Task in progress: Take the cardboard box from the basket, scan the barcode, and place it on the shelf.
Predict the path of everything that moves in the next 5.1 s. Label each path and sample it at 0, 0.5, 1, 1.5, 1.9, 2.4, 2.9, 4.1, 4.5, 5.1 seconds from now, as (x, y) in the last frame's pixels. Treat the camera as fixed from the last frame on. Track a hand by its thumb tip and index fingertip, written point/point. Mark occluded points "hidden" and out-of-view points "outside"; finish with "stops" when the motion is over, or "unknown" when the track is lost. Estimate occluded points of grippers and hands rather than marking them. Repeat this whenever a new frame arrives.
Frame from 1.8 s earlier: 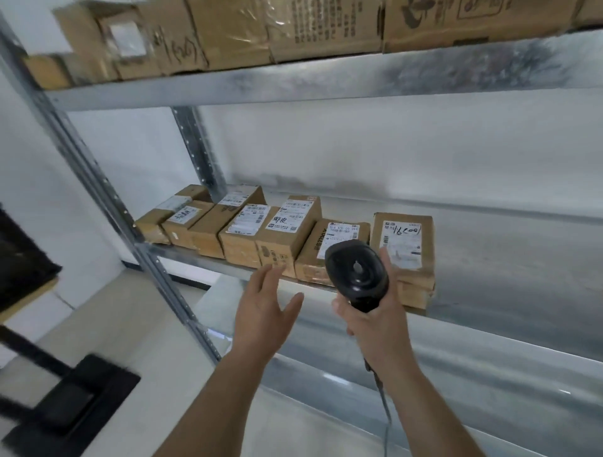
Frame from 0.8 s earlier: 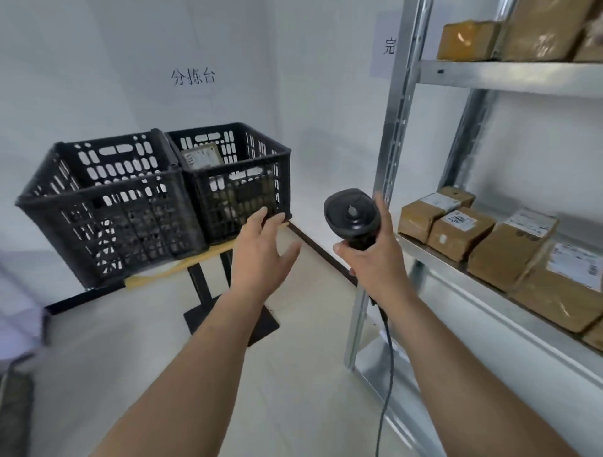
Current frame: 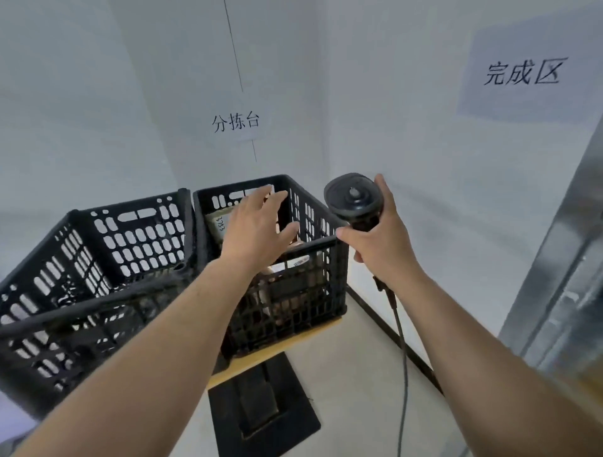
black handheld barcode scanner: (354, 202) (310, 162) (285, 161) (278, 173) (277, 179) (275, 178) (278, 178) (316, 181) (363, 213) (449, 399)
brown cardboard box marked 3753: (219, 224) (219, 224) (219, 224) (241, 212) (243, 215) (243, 219) (243, 223) (261, 186) (298, 205) (377, 298)
left hand: (295, 220)/(281, 188) (276, 187)/(267, 165) (251, 183)/(243, 167) (238, 208)/(236, 193) (242, 220)/(241, 208) (240, 229)/(240, 207) (239, 228)/(248, 199) (255, 184)/(229, 160) (293, 210)/(273, 170) (373, 296)/(355, 229)
right hand: (338, 230)/(377, 171) (303, 184)/(325, 140) (282, 177)/(297, 145) (274, 187)/(285, 161) (273, 192)/(285, 168) (271, 191)/(283, 166) (273, 191)/(287, 163) (305, 204)/(332, 160) (338, 242)/(389, 185) (389, 433)/(495, 350)

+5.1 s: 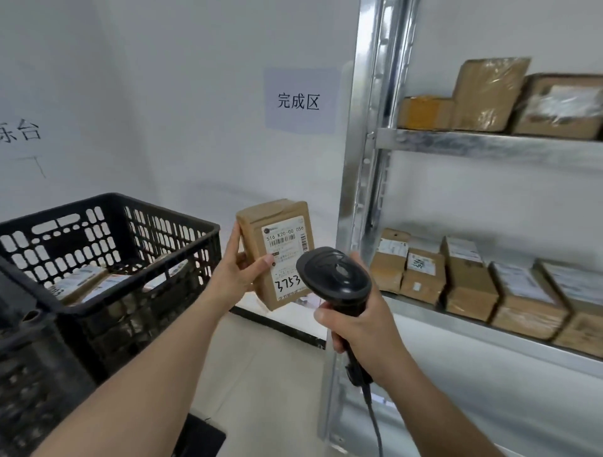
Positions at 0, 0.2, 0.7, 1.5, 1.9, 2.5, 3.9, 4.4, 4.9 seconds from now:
black handheld barcode scanner: (335, 281) (390, 295) (507, 314) (556, 321) outside outside outside outside outside
brown cardboard box marked 3753: (278, 253) (323, 259) (409, 269) (444, 279) (505, 315) outside outside outside outside
left hand: (272, 257)/(241, 216) (318, 263)/(289, 221) (408, 271)/(376, 226) (441, 277)/(416, 233) (497, 297)/(479, 268) outside outside outside outside
right hand: (315, 317)/(345, 248) (368, 333)/(394, 268) (479, 348)/(524, 281) (524, 355)/(576, 291) (600, 371)/outside outside outside outside outside

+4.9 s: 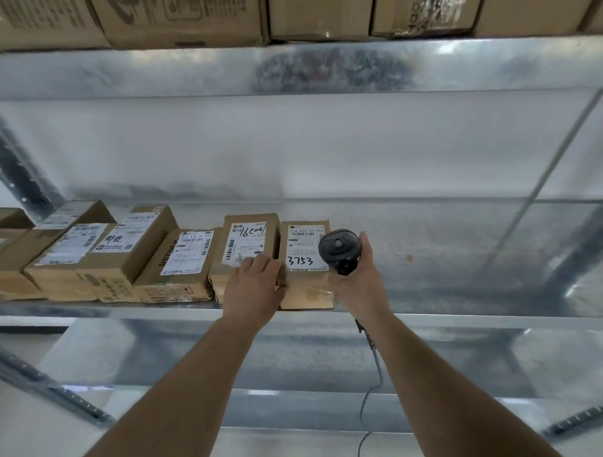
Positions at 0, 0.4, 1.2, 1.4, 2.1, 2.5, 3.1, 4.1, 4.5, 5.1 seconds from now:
black handheld barcode scanner: (340, 251) (329, 247) outside outside outside outside outside outside outside outside
left hand: (285, 282)/(281, 266) (270, 287)/(256, 251) outside outside outside outside outside outside outside outside
right hand: (331, 276)/(363, 233) (316, 280)/(352, 221) outside/(16, 268) outside outside outside outside outside outside outside

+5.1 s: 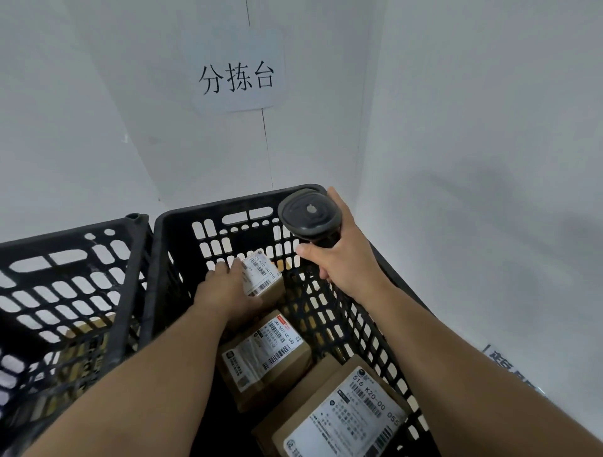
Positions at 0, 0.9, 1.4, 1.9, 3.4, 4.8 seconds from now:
black handheld barcode scanner: (310, 217) outside outside outside hidden hidden
small white-faced box marked 3753: (256, 280) (535, 449) outside outside outside outside
left hand: (262, 300)/(236, 254) outside/(472, 319) outside/(493, 416) outside/(454, 427) outside/(528, 431) outside/(471, 396)
right hand: (297, 248)/(330, 185) outside unknown

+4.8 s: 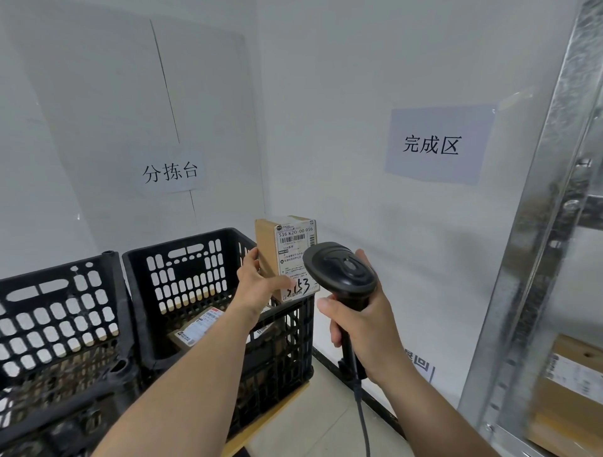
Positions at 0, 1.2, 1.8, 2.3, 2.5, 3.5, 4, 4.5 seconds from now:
black handheld barcode scanner: (341, 274) (442, 367) hidden hidden hidden hidden hidden hidden
small white-faced box marked 3753: (287, 258) (380, 353) hidden hidden hidden hidden hidden hidden
left hand: (298, 287)/(267, 246) (380, 374)/(364, 337) outside unknown
right hand: (318, 303)/(354, 245) (405, 389)/(481, 338) unknown

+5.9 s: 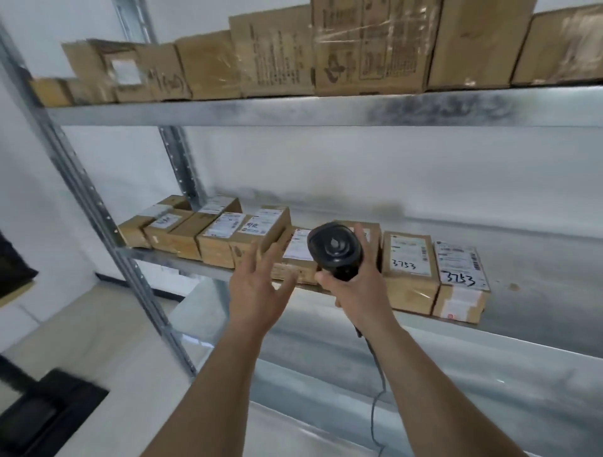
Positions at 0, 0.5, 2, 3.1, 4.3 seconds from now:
black handheld barcode scanner: (335, 250) (115, 258) outside outside outside
left hand: (294, 275)/(275, 248) (84, 285)/(62, 256) outside outside outside
right hand: (310, 274)/(350, 224) (93, 287)/(136, 225) outside outside outside

